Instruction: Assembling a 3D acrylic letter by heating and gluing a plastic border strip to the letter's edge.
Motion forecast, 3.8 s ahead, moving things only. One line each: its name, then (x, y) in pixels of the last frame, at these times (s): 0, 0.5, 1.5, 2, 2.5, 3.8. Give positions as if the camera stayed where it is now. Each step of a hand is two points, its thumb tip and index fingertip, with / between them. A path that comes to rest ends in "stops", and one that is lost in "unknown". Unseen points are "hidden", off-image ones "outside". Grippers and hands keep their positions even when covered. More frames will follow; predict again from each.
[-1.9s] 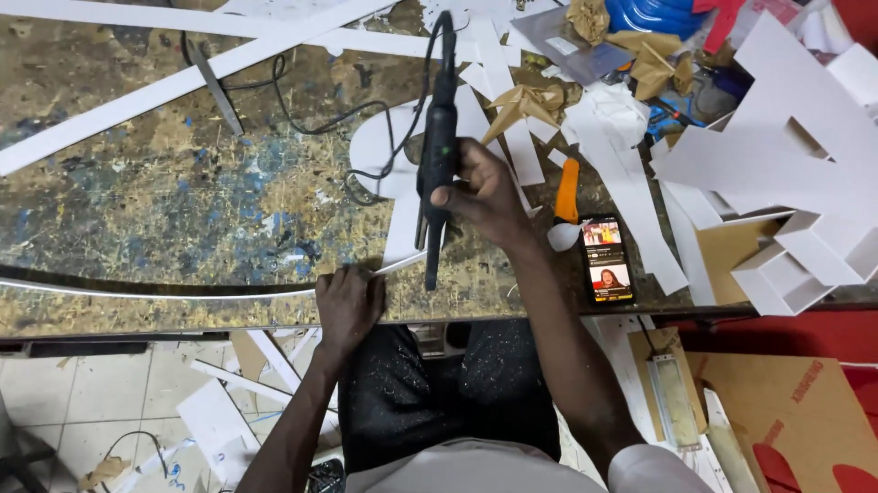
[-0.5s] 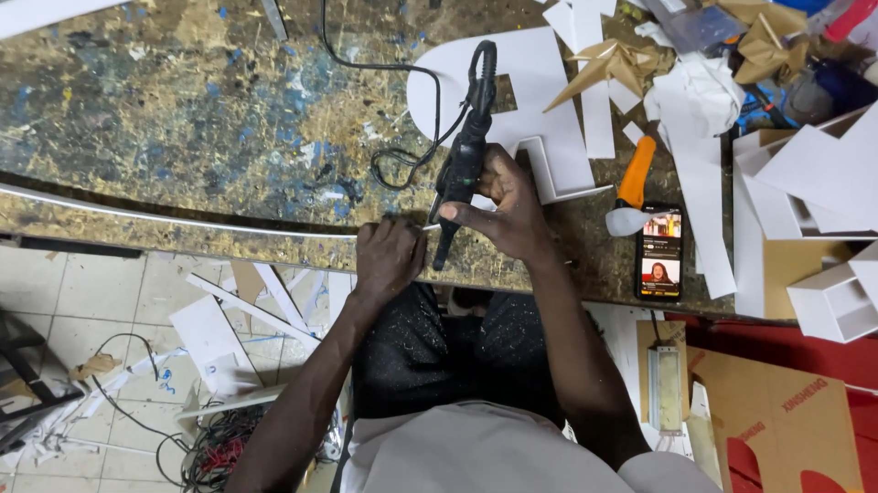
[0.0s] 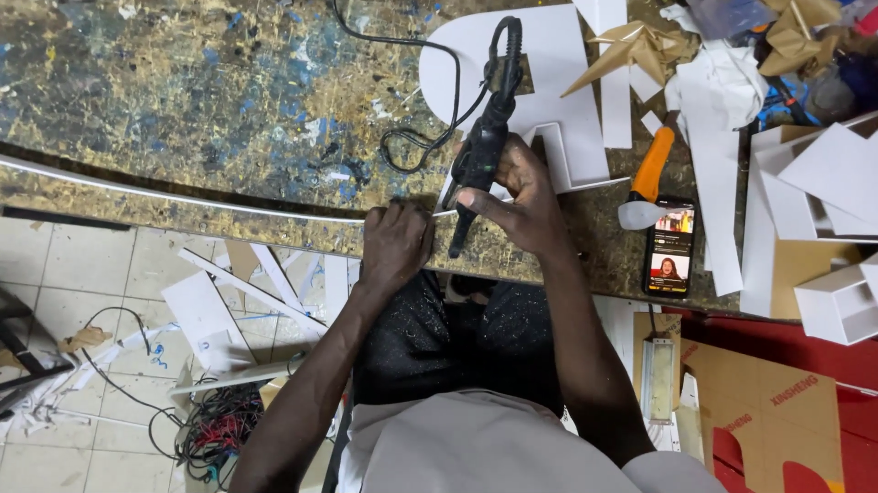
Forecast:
left hand: (436, 217)/(422, 223) (441, 216)/(422, 223) (432, 228)/(421, 228) (433, 224)/(422, 224) (433, 219)/(423, 221) (425, 222)/(430, 203)

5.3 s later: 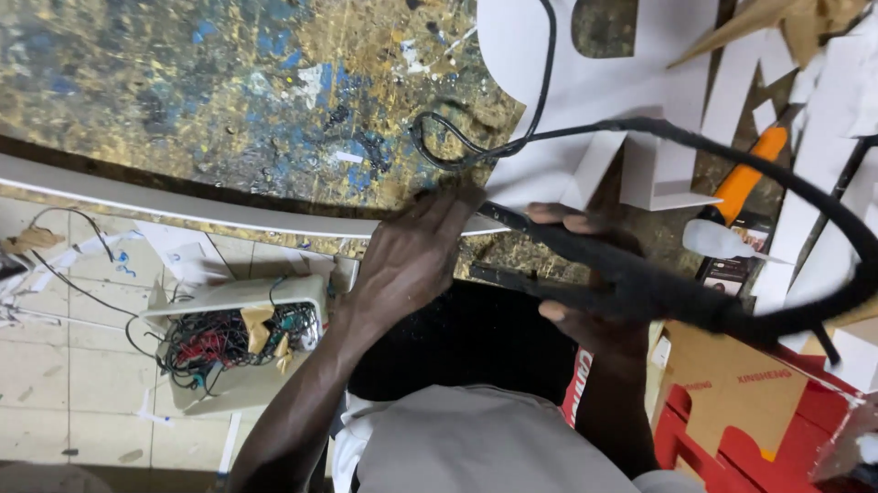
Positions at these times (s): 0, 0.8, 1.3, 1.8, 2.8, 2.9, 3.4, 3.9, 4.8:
black hair straightener: (631, 285) (593, 289) (581, 292) (582, 295) (570, 279) (552, 269) (540, 247) (541, 233) (540, 232)
long white plastic strip: (254, 219) (277, 213) (271, 214) (270, 213) (241, 212) (235, 209) (208, 217) (204, 222) (204, 226)
left hand: (444, 230)/(476, 198) (460, 230)/(488, 181) (452, 236)/(488, 180) (453, 230)/(488, 178) (464, 228)/(474, 199) (462, 234)/(473, 201) (463, 226)/(464, 204) stops
right hand: (535, 309)/(558, 222) (529, 308)/(551, 233) (515, 308)/(543, 234) (516, 309)/(543, 233) (501, 305)/(516, 224) (490, 306)/(508, 234) (503, 291)/(517, 250) (506, 275)/(523, 223) (504, 279)/(533, 214)

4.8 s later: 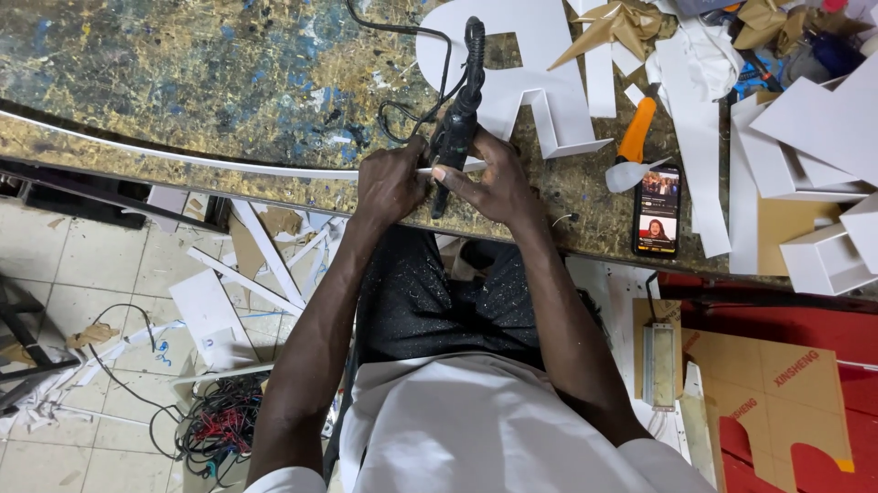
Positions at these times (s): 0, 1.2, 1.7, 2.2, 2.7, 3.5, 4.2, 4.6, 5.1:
black hair straightener: (457, 133) (453, 134) (452, 135) (453, 135) (454, 134) (455, 135) (469, 120) (480, 14) (390, 71)
long white plastic strip: (240, 167) (235, 162) (236, 147) (237, 140) (235, 131) (235, 134) (251, 126) (267, 138) (262, 143)
left hand: (421, 179)/(421, 159) (420, 178)/(423, 150) (420, 180)/(422, 158) (425, 178)/(426, 148) (422, 180)/(427, 145) (422, 180)/(427, 147) (431, 175)/(441, 133) (392, 165)/(429, 144) (402, 176)/(428, 167)
right hand: (441, 174)/(450, 123) (440, 177)/(446, 125) (444, 179)/(446, 131) (440, 179)/(445, 129) (440, 179)/(443, 130) (443, 176)/(443, 130) (431, 162)/(445, 146) (470, 42)/outside (470, 45)/(468, 18)

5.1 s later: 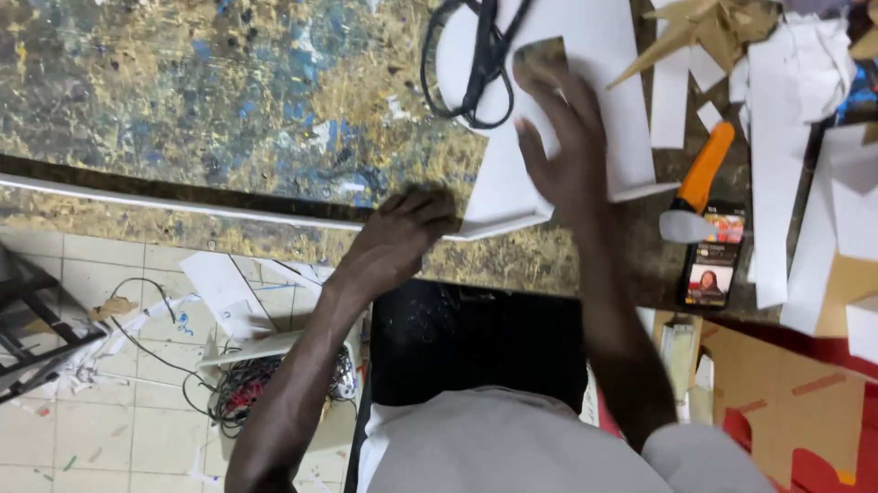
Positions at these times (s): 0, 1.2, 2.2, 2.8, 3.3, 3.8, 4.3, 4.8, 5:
long white plastic strip: (261, 215) (343, 221) (295, 256) (260, 240) (377, 168) (402, 167) (403, 167) (400, 165) (411, 171)
white acrylic letter R: (556, 116) (496, 131) (483, 140) (470, 126) (482, 129) (478, 134) stops
left hand: (426, 238)/(455, 225) (520, 255)/(532, 244) (463, 261)/(472, 237) (469, 252)/(488, 242) (501, 231)/(513, 223) (521, 235)/(536, 225) stops
right hand: (519, 115)/(518, 75) (536, 160)/(538, 126) (499, 205)/(484, 196) (480, 189)/(464, 158) (595, 236)/(590, 204) (601, 240)/(601, 205) (599, 241)/(601, 206) (674, 264)/(701, 260) (674, 240)/(754, 238)

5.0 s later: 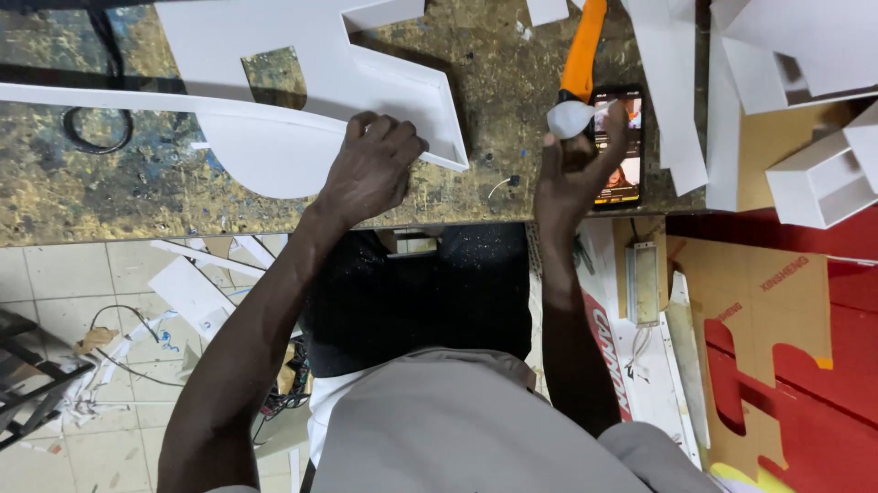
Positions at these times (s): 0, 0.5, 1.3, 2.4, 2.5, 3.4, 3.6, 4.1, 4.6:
long white plastic strip: (247, 110) (250, 110) (264, 110) (263, 113) (261, 113) (212, 103) (214, 102) (201, 110) (197, 107)
small glue bottle: (569, 119) (536, 113) (450, 111) (437, 120) (439, 113) (493, 156) stops
left hand: (407, 166)/(415, 156) (411, 173)/(418, 160) (416, 160)/(420, 170) (420, 160)/(416, 170) (422, 158)/(419, 166) (413, 167)/(418, 154) (413, 164)/(417, 154) (384, 154)/(391, 140) (390, 155)/(390, 144)
right hand: (553, 133)/(624, 108) (525, 118)/(560, 76) (431, 100)/(427, 72) (424, 111)/(413, 83) (423, 101)/(418, 79) (457, 158)/(473, 150) (455, 153)/(474, 150) (458, 157)/(475, 156) (459, 166)/(473, 160)

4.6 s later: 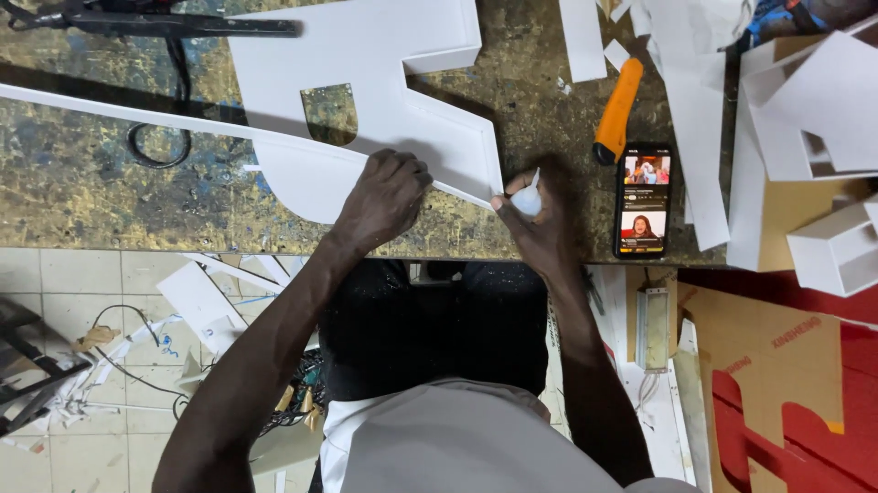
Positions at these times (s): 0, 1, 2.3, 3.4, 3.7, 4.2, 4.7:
long white plastic strip: (254, 134) (307, 143) (302, 143) (227, 128) stops
small glue bottle: (527, 199) (491, 144) (485, 147) (484, 182) (473, 181) stops
left hand: (427, 190)/(428, 180) (430, 204)/(422, 208) (428, 202)/(423, 205) (424, 188)/(423, 187) (425, 189)/(425, 185) (393, 172)/(399, 161) (375, 176)/(391, 152)
right hand: (494, 206)/(506, 201) (474, 161)/(483, 148) (465, 155)/(473, 146) (463, 192)/(479, 171) (458, 196)/(468, 170) stops

